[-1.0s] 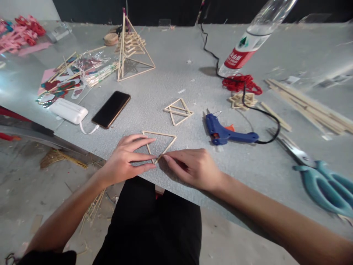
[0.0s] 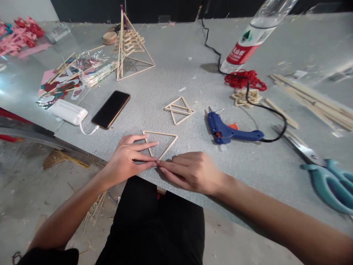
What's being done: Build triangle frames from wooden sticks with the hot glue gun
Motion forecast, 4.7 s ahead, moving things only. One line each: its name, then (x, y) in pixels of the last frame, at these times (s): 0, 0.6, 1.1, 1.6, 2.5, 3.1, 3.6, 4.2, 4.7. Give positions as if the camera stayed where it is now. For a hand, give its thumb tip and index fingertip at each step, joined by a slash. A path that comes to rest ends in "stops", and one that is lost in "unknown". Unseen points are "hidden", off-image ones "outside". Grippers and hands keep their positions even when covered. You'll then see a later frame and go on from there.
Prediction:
left hand: (155, 162)/(159, 160) (155, 165)/(160, 160) (148, 159)/(159, 149) (142, 159)/(158, 150) (142, 160)/(159, 149) stops
right hand: (164, 170)/(159, 164) (165, 168)/(160, 165) (164, 170)/(156, 161) (156, 170)/(155, 164) (159, 172)/(156, 166) (161, 165)/(159, 161) (159, 165)/(162, 166) (154, 164)/(158, 160) (153, 165)/(157, 161)

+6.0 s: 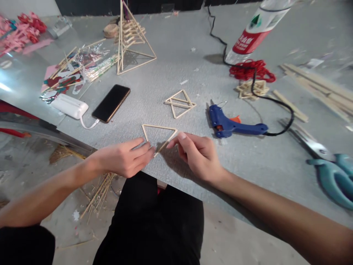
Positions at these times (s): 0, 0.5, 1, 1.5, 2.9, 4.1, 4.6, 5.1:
large wooden stick triangle frame: (158, 138) (155, 137) (153, 136) (152, 136) (167, 127) (176, 125) (260, 65) (265, 79)
left hand: (145, 161)/(153, 156) (146, 163)/(151, 156) (147, 160)/(152, 156) (149, 159)/(152, 156) (156, 155)/(165, 154) (165, 161)/(173, 162) (188, 140)/(194, 106) (226, 112)/(218, 123)
right hand: (179, 134)/(169, 150) (164, 151)/(160, 153) (162, 158)/(160, 155) (161, 155)/(161, 155) (187, 143)/(177, 138) (201, 147)/(183, 141) (275, 122)/(258, 114) (258, 113)/(241, 113)

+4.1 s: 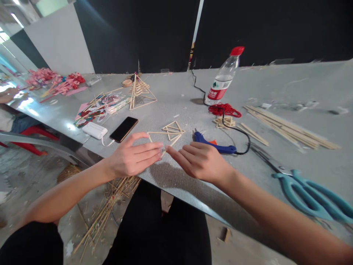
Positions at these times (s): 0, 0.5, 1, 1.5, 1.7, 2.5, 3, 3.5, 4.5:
large wooden stick triangle frame: (164, 141) (194, 118) (210, 121) (209, 128) (207, 129) (221, 131) (219, 130) (215, 134) (212, 129)
left hand: (158, 159)/(163, 160) (170, 148)/(172, 132) (194, 136)/(193, 143) (191, 141)/(189, 147) (194, 147)/(191, 152) (193, 139)/(195, 142) (193, 139)/(195, 143) (193, 140)/(191, 146) (194, 144)/(196, 145)
right hand: (177, 152)/(169, 150) (204, 140)/(196, 136) (208, 137)/(201, 137) (198, 140)/(197, 145) (198, 139)/(196, 148) (198, 139)/(194, 147) (197, 139)/(191, 145) (197, 142)/(191, 146) (199, 139)/(197, 149)

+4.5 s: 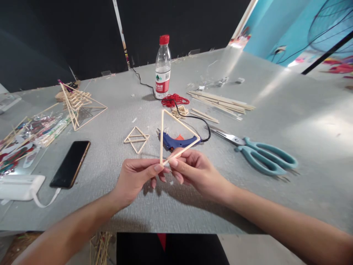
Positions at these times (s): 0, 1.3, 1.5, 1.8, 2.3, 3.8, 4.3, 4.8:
large wooden stick triangle frame: (175, 138) (176, 139) (177, 140) (174, 144) (171, 146) (176, 140) (181, 139) (182, 145)
left hand: (163, 166)/(167, 165) (164, 168)/(166, 172) (164, 167)/(165, 173) (163, 175)/(161, 175) (167, 180)/(163, 182) (167, 171)/(169, 173) (166, 169)/(169, 169) (156, 168)/(164, 159)
right hand: (167, 160)/(169, 170) (168, 165)/(166, 171) (167, 164)/(168, 171) (167, 171)/(169, 173) (170, 179)/(172, 177) (169, 163)/(169, 171) (168, 162)/(169, 170) (169, 158)/(170, 170)

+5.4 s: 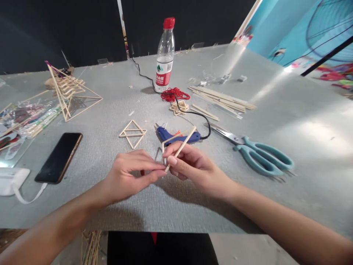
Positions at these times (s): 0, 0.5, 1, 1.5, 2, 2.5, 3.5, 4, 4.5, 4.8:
large wooden stick triangle frame: (175, 147) (177, 146) (167, 140) (141, 126) (142, 132) (144, 131) (150, 125) (161, 131) (157, 120) (155, 119)
left hand: (164, 174)/(171, 171) (161, 178)/(167, 176) (165, 168)/(164, 171) (152, 149)/(156, 154) (156, 155)/(159, 159) (156, 156)/(158, 158) (129, 132)/(136, 135) (141, 137)/(146, 144) (130, 132)/(136, 138) (132, 131)/(134, 140)
right hand: (169, 158)/(166, 160) (168, 162)/(165, 165) (170, 159)/(162, 157) (162, 160)/(160, 152) (160, 162)/(161, 159) (160, 159)/(160, 163) (166, 150)/(166, 153) (179, 152)/(180, 161) (179, 134)/(176, 143) (179, 131)/(171, 135)

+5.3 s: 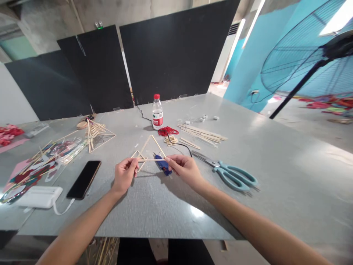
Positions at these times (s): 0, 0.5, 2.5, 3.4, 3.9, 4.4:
large wooden stick triangle frame: (152, 152) (152, 151) (147, 184) (152, 189) stops
bunch of short wooden sticks: (190, 144) (190, 144) hidden (162, 250) (163, 238) (161, 225)
left hand: (139, 158)/(140, 164) (131, 156)/(139, 163) (142, 178)/(140, 172) (152, 202)/(150, 193) (144, 202)/(145, 205) (146, 197)/(145, 201)
right hand: (164, 157)/(164, 162) (165, 158)/(164, 163) (182, 157)/(182, 157) (166, 230)/(162, 233) (168, 224)/(163, 226) (164, 219)/(160, 216)

